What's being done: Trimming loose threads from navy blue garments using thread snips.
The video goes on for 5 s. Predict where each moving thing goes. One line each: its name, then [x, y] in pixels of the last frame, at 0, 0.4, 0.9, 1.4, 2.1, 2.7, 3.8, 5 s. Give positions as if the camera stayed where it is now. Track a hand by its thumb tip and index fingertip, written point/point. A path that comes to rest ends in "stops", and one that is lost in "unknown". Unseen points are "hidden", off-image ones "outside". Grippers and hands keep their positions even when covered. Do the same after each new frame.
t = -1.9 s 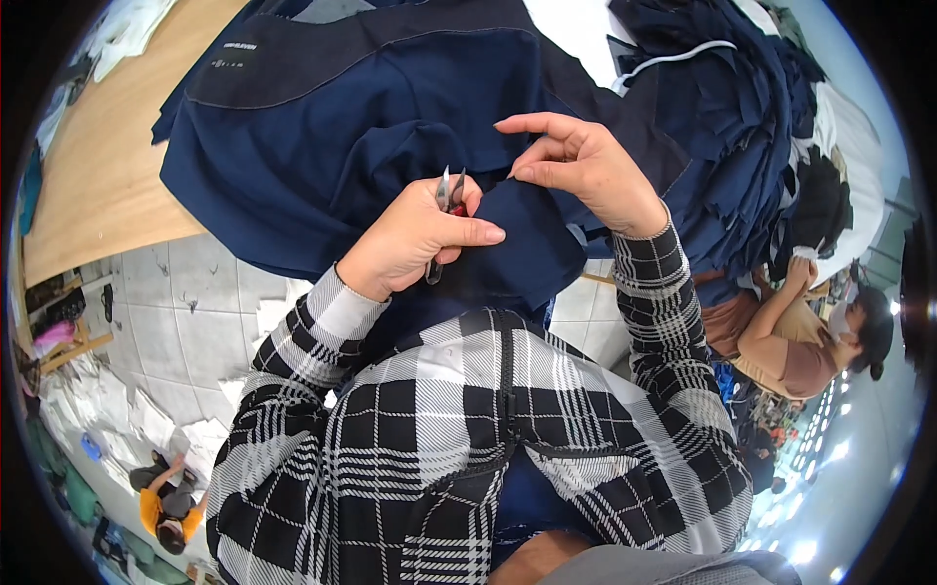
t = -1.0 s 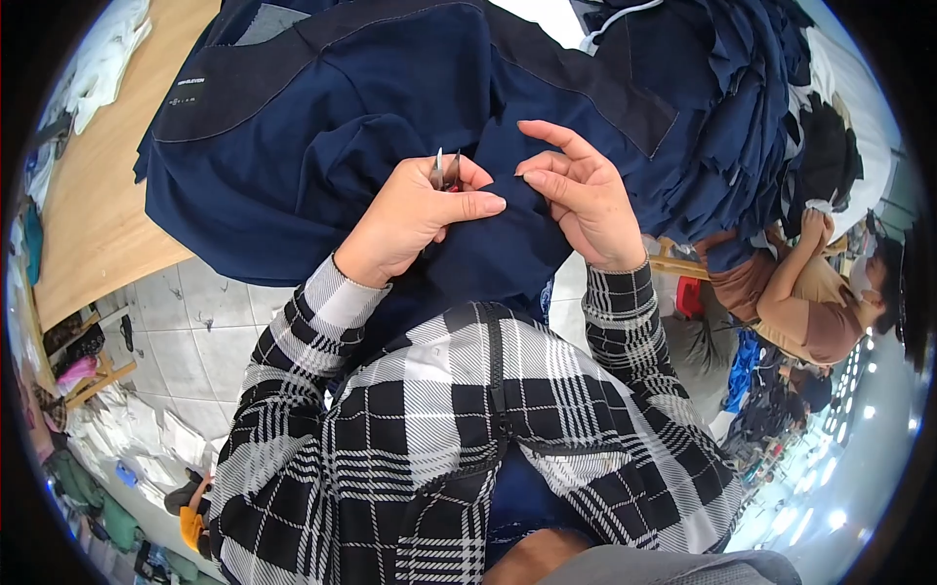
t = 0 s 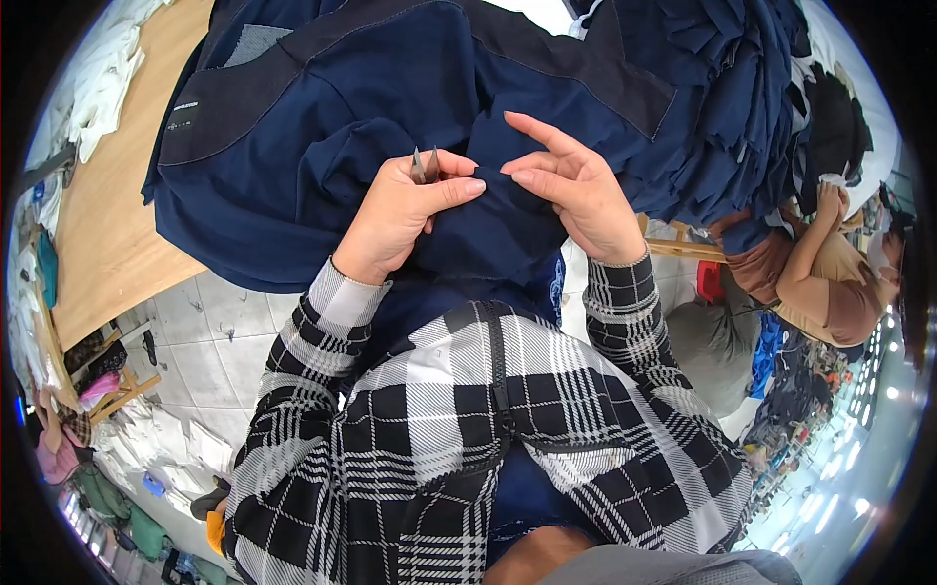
red-handled thread snips: [425, 180] [435, 172] [448, 180] [441, 175] [443, 180] [460, 175] [445, 176] [452, 180]
left hand: [479, 182]/[473, 172] [478, 172]/[468, 154] [489, 171]/[485, 170] [477, 167]/[475, 168] [472, 204]/[475, 135] [485, 195]/[466, 155] [489, 145]/[489, 156] [495, 160]/[495, 169]
right hand: [518, 186]/[511, 122] [526, 167]/[531, 109] [526, 167]/[532, 110] [523, 166]/[513, 139] [518, 142]/[506, 137] [513, 145]/[501, 141] [517, 177]/[525, 103] [536, 168]/[536, 111]

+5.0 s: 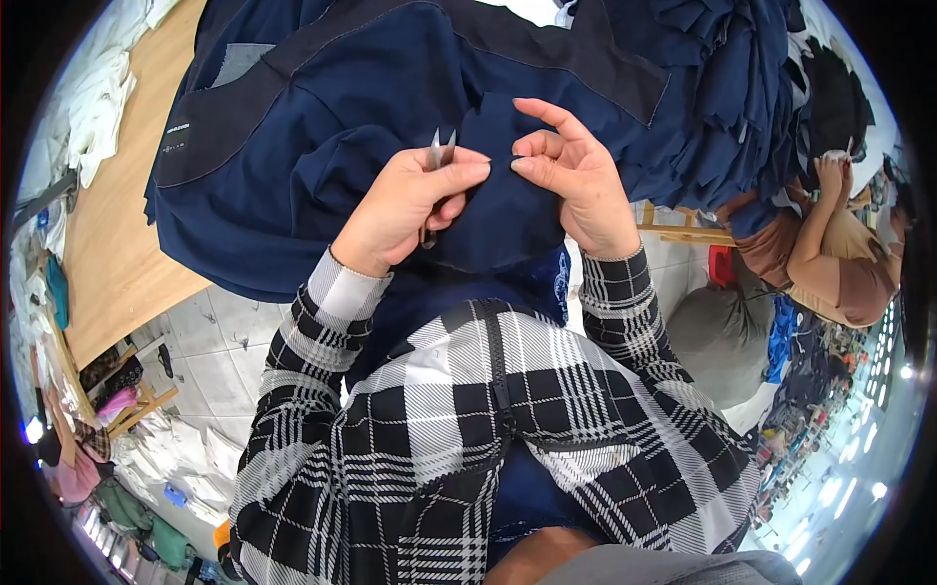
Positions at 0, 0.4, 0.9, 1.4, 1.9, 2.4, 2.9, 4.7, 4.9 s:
red-handled thread snips: [436, 184] [438, 182] [441, 189] [443, 190] [443, 183] [328, 179] [355, 319] hidden hidden
navy blue garment with dark facing: [385, 142] [387, 141] [393, 138] [392, 138] [394, 137] [401, 122] [343, 150] [305, 155] [385, 144]
left hand: [478, 161]/[480, 169] [491, 194]/[483, 182] [487, 183]/[485, 177] [483, 172]/[488, 173] [487, 187]/[483, 161] [368, 225]/[380, 165] [394, 380]/[413, 334] outside [368, 85]/[370, 75]
right hand: [520, 165]/[518, 105] [523, 168]/[519, 115] [516, 188]/[517, 166] [517, 186]/[520, 178] [507, 190]/[512, 179] [493, 240]/[474, 204] [477, 237]/[445, 190] [577, 15]/outside [534, 101]/[522, 98]

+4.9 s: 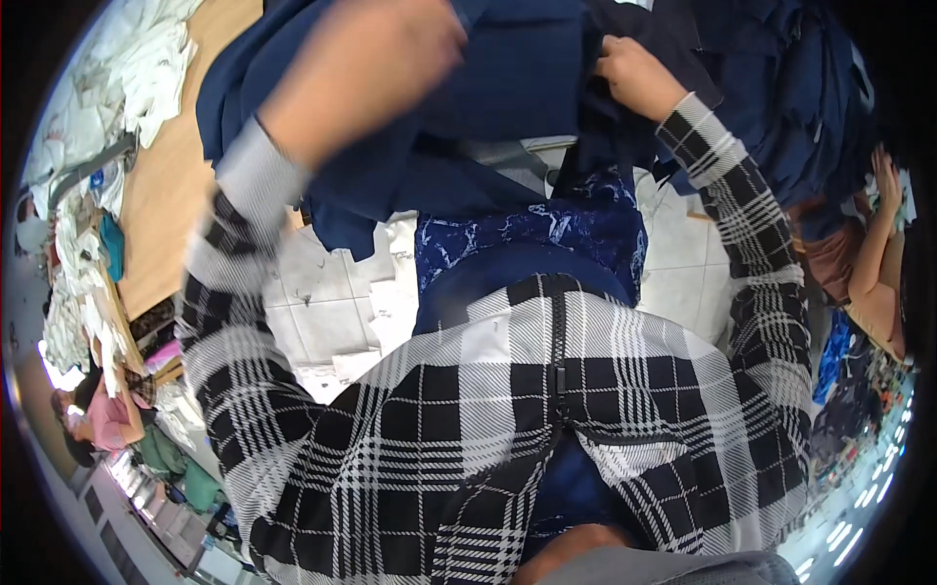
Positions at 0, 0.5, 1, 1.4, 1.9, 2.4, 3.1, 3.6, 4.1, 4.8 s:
red-handled thread snips: hidden hidden outside [405, 21] [424, 18] [434, 31] [446, 185] [415, 234] [420, 241] [364, 183]
navy blue garment with dark facing: [461, 110] [442, 95] [432, 67] [436, 74] [445, 78] [447, 88] [418, 113] [412, 137] [414, 128] [401, 112]
left hand: [445, 49]/[446, 39] [410, 132]/[400, 112] outside [457, 27]/[451, 38] [475, 20]/[463, 35] [487, 34]/[478, 49] [486, 166]/[496, 174] [444, 222]/[447, 221] [461, 225]/[463, 221] [405, 161]/[410, 189]
right hand: [611, 75]/[599, 71] [636, 59]/[602, 36] [550, 53]/[521, 49] [590, 65]/[576, 51] [547, 89]/[547, 78] [614, 72]/[597, 64] [542, 130]/[549, 100] [512, 222]/[518, 191] [550, 116]/[528, 122] [543, 109]/[535, 62]

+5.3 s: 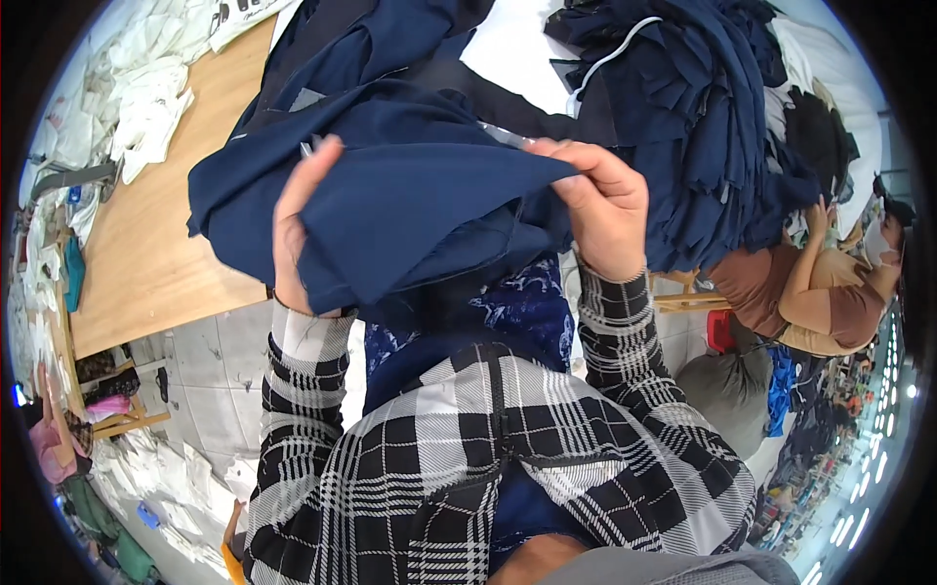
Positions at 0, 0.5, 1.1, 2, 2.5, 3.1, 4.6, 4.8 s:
red-handled thread snips: [312, 152] [498, 198] [456, 204] [477, 226] [510, 237] stops
navy blue garment with dark facing: [388, 197] [387, 190] [398, 192] [403, 188] [406, 191] stops
left hand: [325, 195]/[330, 140] [510, 201]/[504, 179] [493, 202]/[500, 210] [497, 239]/[504, 197] [531, 252]/[511, 219] stops
right hand: [549, 175]/[542, 152] [540, 185]/[533, 179] [543, 209]/[531, 205] stops

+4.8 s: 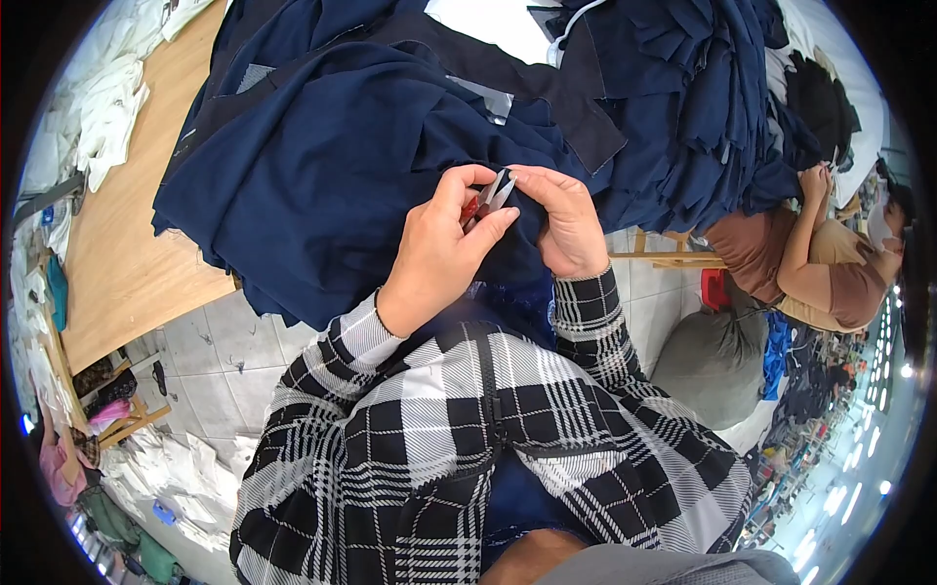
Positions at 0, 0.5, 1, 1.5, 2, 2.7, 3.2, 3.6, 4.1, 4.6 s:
red-handled thread snips: [485, 203] [479, 205] [459, 195] [475, 205] [476, 204] [477, 203] [477, 204] [480, 203] [472, 206] [472, 206]
left hand: [508, 215]/[489, 184] [504, 211]/[485, 183] [480, 201]/[466, 178] [495, 214]/[480, 185] unknown

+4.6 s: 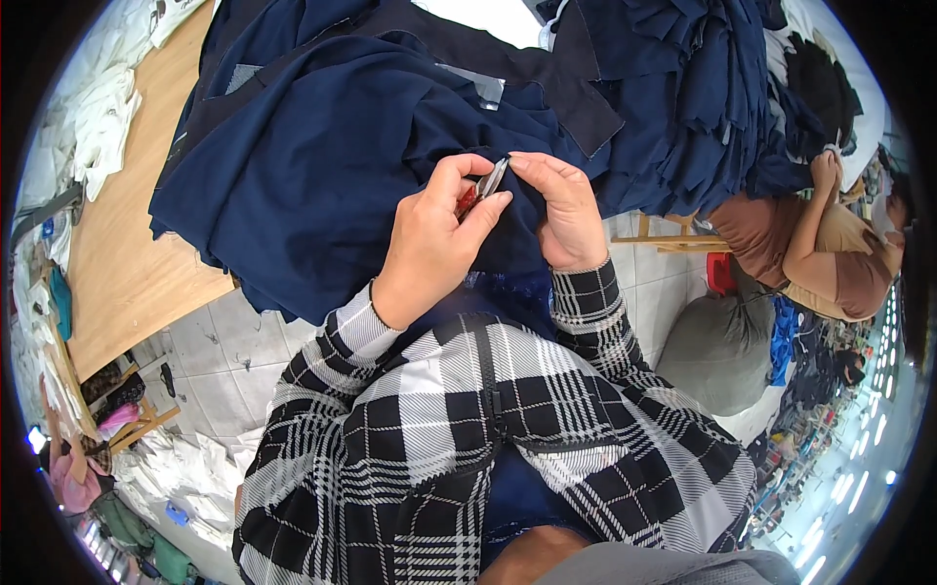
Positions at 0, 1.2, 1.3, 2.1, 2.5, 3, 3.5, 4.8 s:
red-handled thread snips: [480, 192] [484, 187] [484, 187] [489, 185] [445, 153] [457, 164] [470, 176] [425, 165]
left hand: [503, 198]/[483, 174] [508, 195]/[488, 172] [508, 195]/[489, 172] [495, 184]/[491, 168] [475, 162]/[467, 152] [471, 171]/[467, 161] [481, 169]/[473, 162] [466, 159]/[466, 161]
right hand: [521, 161]/[508, 154] [522, 160]/[509, 155] [522, 160]/[509, 155] [521, 167]/[508, 158] [514, 170]/[504, 159] [501, 175]/[491, 163] [498, 174]/[487, 164] [506, 174]/[496, 163]

